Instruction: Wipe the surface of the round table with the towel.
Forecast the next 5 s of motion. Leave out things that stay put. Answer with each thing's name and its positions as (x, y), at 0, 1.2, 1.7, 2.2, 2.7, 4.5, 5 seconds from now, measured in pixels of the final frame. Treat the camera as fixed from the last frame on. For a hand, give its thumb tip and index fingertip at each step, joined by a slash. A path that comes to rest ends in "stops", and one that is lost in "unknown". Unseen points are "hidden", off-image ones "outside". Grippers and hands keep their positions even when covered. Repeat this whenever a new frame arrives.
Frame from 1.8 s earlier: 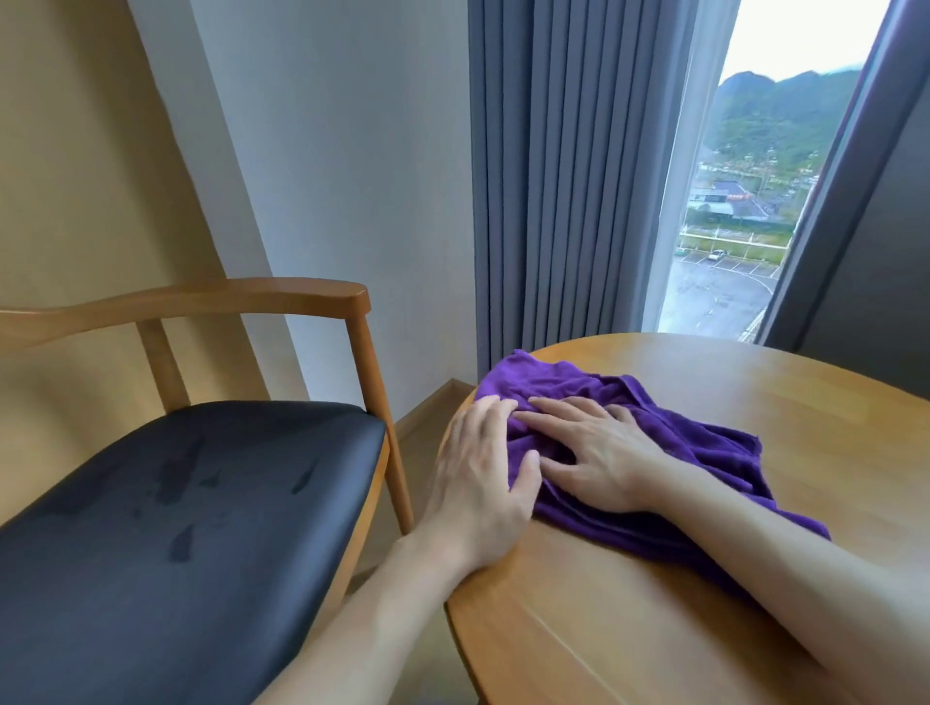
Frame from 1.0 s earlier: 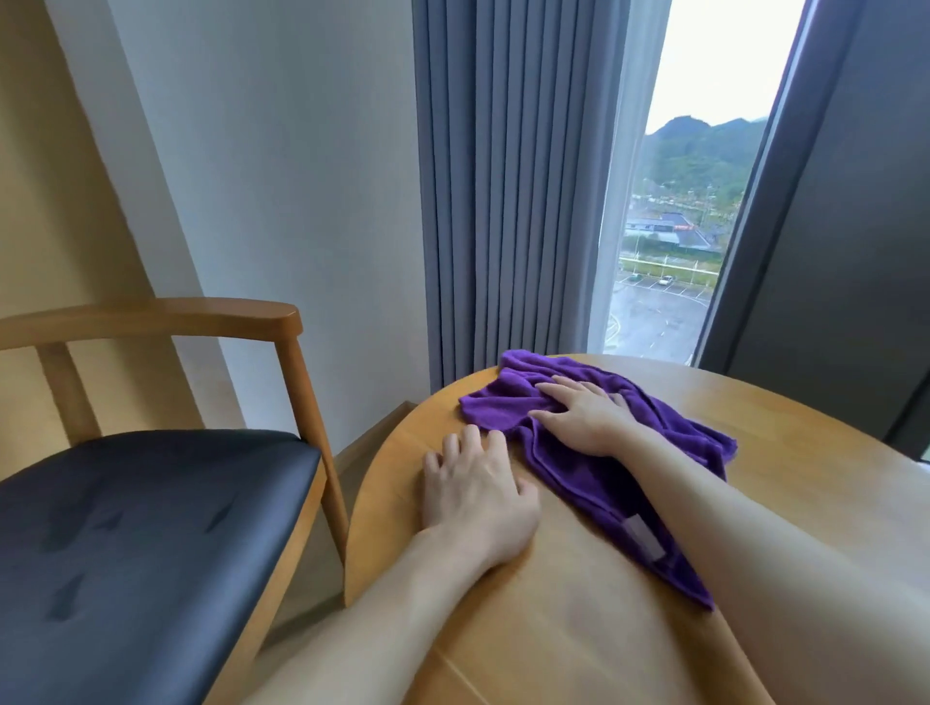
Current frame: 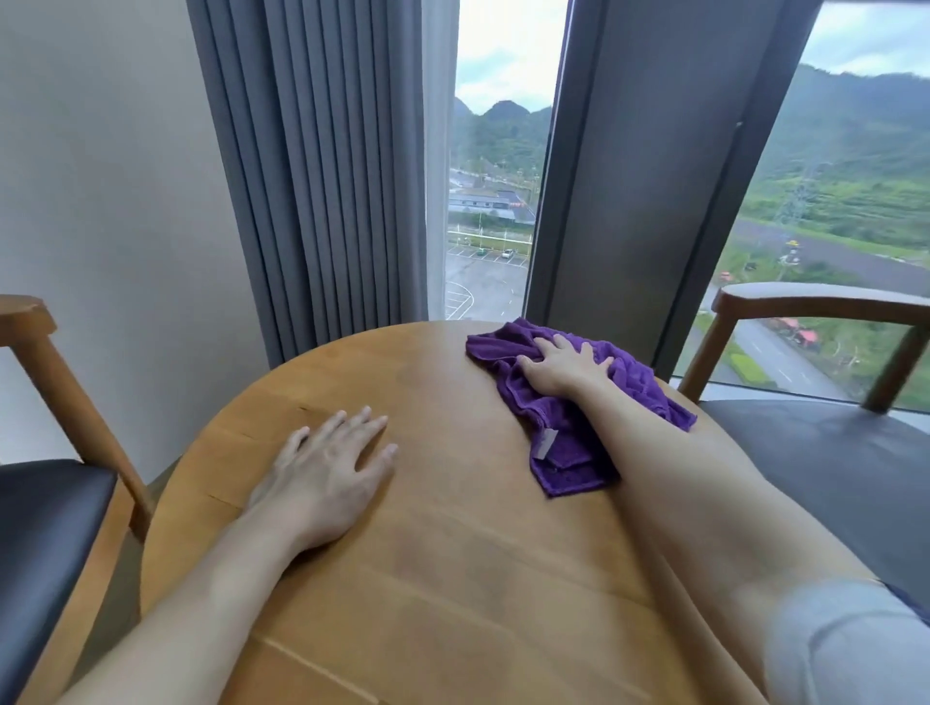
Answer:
purple towel: (571, 395) (685, 496) (652, 603) (617, 512) (485, 453) (647, 590) (630, 482)
left hand: (391, 442)/(386, 413) (528, 460)/(533, 446) (493, 466)/(513, 453) (389, 514)/(405, 469) (358, 522)/(375, 440) (510, 564)/(507, 474) unknown
right hand: (519, 356)/(536, 340) (653, 476)/(641, 431) (542, 601)/(563, 500) (532, 462)/(517, 410) (406, 450)/(392, 408) (614, 613)/(565, 514) (543, 427)/(527, 394)

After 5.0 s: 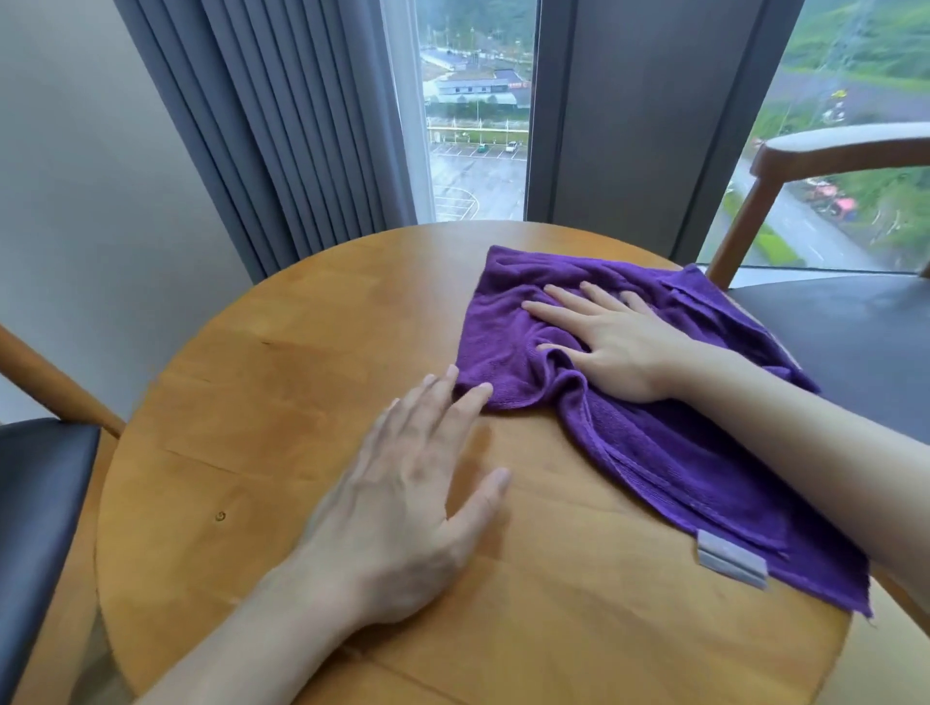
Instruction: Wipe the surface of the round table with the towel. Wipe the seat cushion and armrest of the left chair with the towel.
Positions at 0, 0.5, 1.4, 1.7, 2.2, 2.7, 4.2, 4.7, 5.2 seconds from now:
purple towel: (647, 392) (632, 427) (520, 569) (430, 613) outside outside outside outside outside
wooden armchair with black seat cushion: (32, 516) (32, 516) (32, 516) (32, 516) (32, 516) (32, 516) outside hidden outside
right hand: (542, 340)/(524, 302) (527, 425)/(527, 365) (489, 511)/(489, 444) (383, 601)/(371, 529) (52, 644)/(32, 612) outside outside outside outside

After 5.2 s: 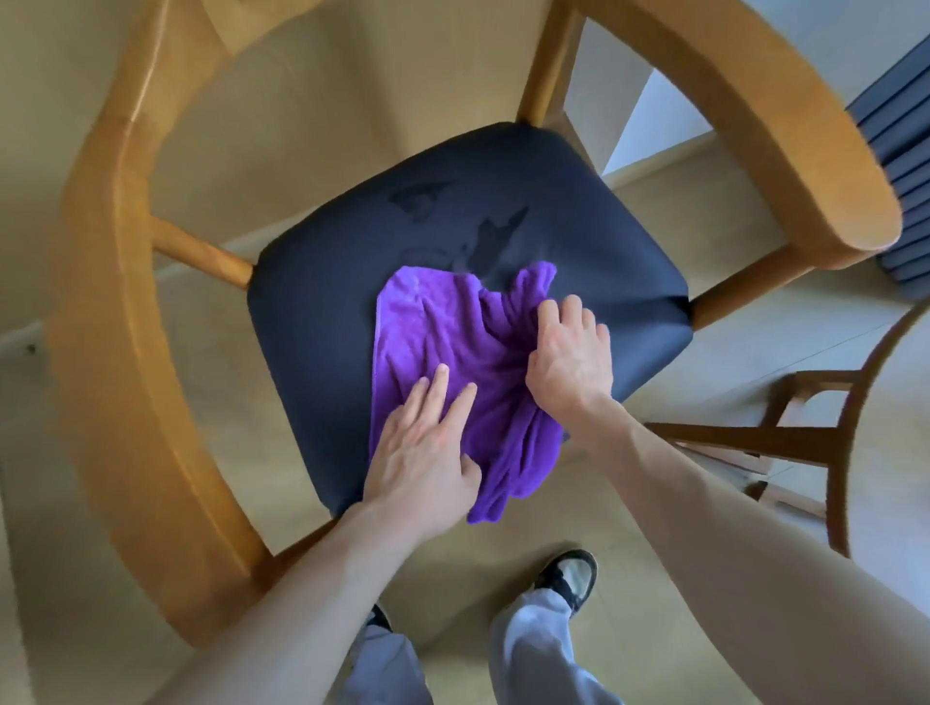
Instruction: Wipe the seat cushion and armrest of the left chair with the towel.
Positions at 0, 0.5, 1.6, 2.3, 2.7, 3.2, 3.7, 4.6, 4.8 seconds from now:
purple towel: (465, 371) (564, 352) (567, 350) (563, 356) (569, 348) (563, 357) (565, 352) (570, 352) (568, 363)
left hand: (465, 454)/(468, 379) (542, 325)/(531, 270) (544, 307)/(544, 255) (533, 302)/(534, 250) (542, 300)/(537, 250) (544, 306)/(539, 256) (539, 301)/(535, 251) (558, 313)/(559, 260) (559, 314)/(561, 258)
right hand: (551, 351)/(547, 329) (610, 283)/(624, 227) (604, 289)/(634, 256) (617, 300)/(639, 290) (617, 249)/(636, 247) (631, 308)/(635, 307) (627, 266)/(658, 263) (626, 264)/(653, 260) (627, 308)/(653, 294)

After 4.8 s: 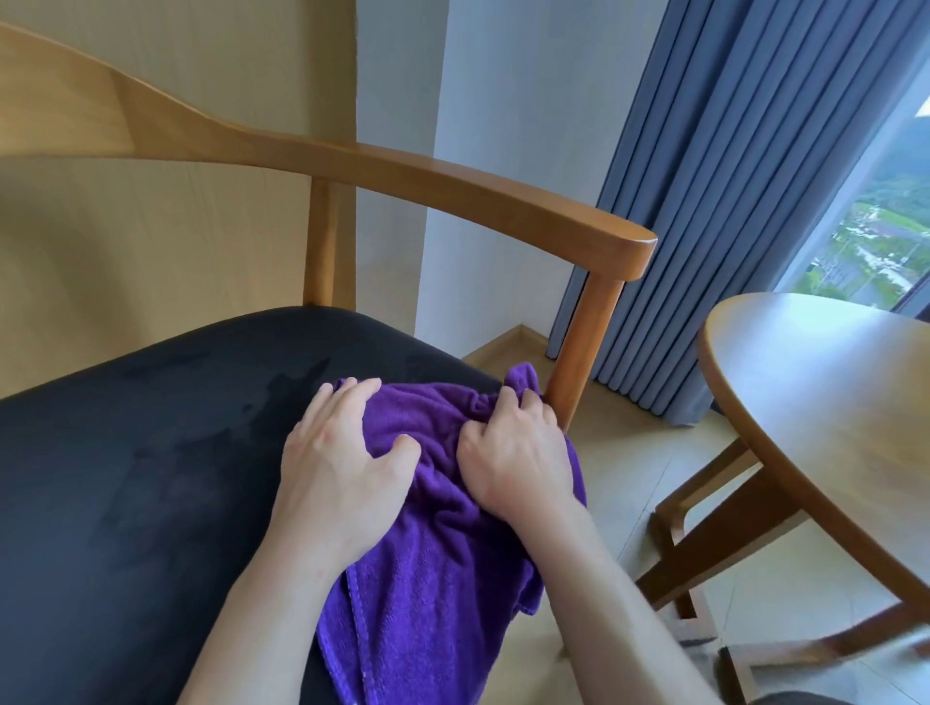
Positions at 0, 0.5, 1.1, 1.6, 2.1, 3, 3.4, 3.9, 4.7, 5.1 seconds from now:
purple towel: (439, 531) (433, 534) (436, 540) (435, 544) (439, 518) (429, 495) (435, 482) (439, 468) (437, 475) (418, 473)
left hand: (399, 430)/(381, 367) (408, 434)/(392, 373) (392, 426)/(380, 373) (379, 421)/(360, 370) (364, 429)/(332, 378) (313, 453)/(317, 383) (308, 448)/(320, 384) (307, 447)/(325, 395) (284, 450)/(314, 403) (301, 431)/(317, 410)
right hand: (480, 417)/(499, 404) (492, 429)/(514, 395) (451, 388)/(459, 332) (461, 456)/(416, 444) (402, 386)/(392, 350) (404, 436)/(404, 430) (371, 341)/(370, 336) (401, 361)/(416, 365) (420, 375)/(405, 358) (342, 334)/(345, 322)

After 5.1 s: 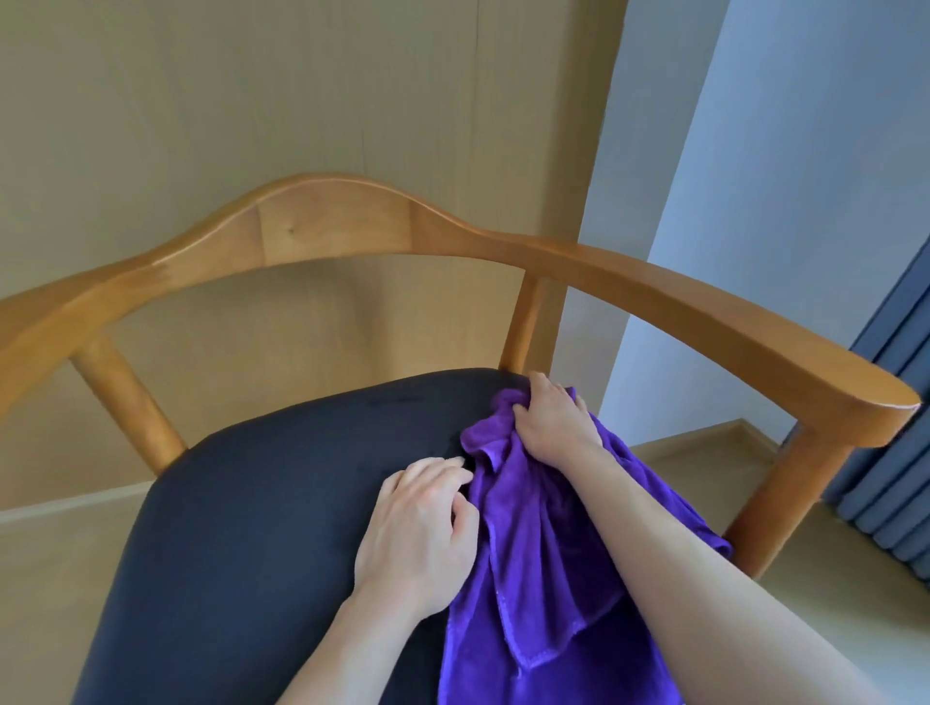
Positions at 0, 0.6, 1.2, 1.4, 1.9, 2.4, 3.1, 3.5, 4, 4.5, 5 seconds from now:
purple towel: (559, 560) (577, 599) (564, 559) (569, 555) (575, 552) (552, 524) (547, 512) (556, 524) (536, 489) (550, 499) (534, 487)
left hand: (458, 494)/(479, 474) (418, 498)/(448, 495) (421, 492)/(443, 459) (428, 490)/(438, 441) (444, 485)/(443, 435) (444, 483)/(433, 427) (409, 473)/(397, 424) (399, 470)/(399, 427) (399, 472)/(399, 426) (388, 470)/(399, 426) (380, 475)/(367, 428)
right hand: (520, 405)/(527, 393) (486, 550)/(497, 471) (522, 392)/(525, 403) (499, 423)/(510, 394) (507, 449)/(499, 436) (502, 387)/(504, 384) (491, 377)/(496, 360) (491, 442)/(458, 426) (477, 386)/(480, 380) (488, 457)/(447, 463) (461, 388)/(459, 380)

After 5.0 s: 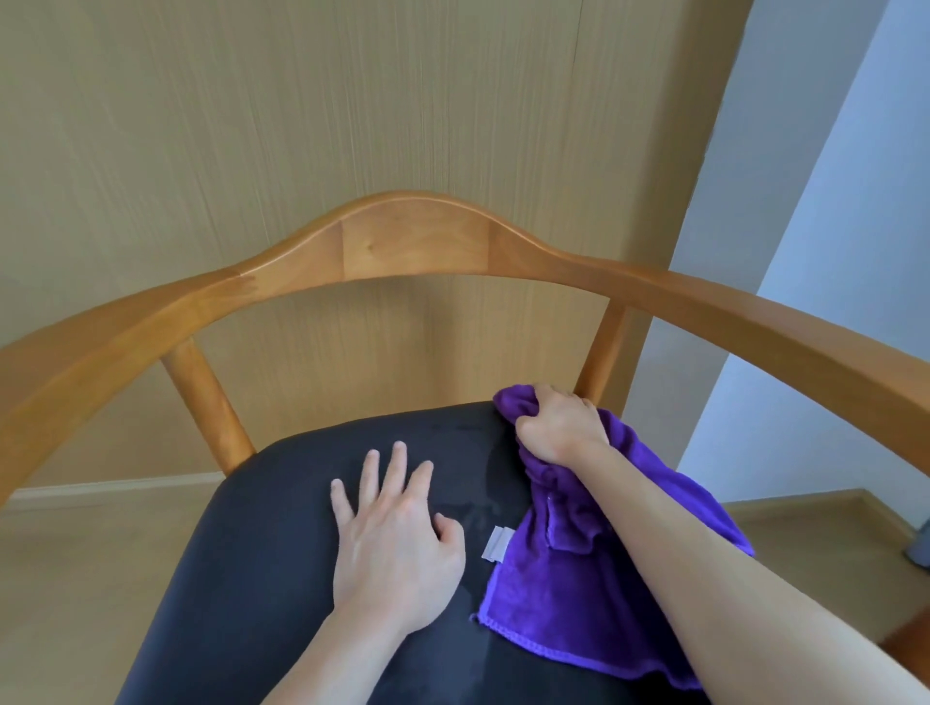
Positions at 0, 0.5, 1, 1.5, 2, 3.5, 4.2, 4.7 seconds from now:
purple towel: (603, 545) (607, 548) (591, 530) (601, 515) (588, 514) (578, 617) (578, 674) outside
left hand: (434, 511)/(424, 455) (419, 506)/(417, 455) (407, 503)/(413, 453) (395, 499)/(392, 456) (376, 515)/(379, 463) (365, 515)/(374, 467) (336, 616)/(353, 550) (336, 620)/(355, 553)
right hand: (527, 422)/(525, 412) (500, 425)/(493, 431) (508, 401)/(523, 399) (454, 483)/(449, 449) (444, 494)/(440, 469) outside/(404, 691) outside outside

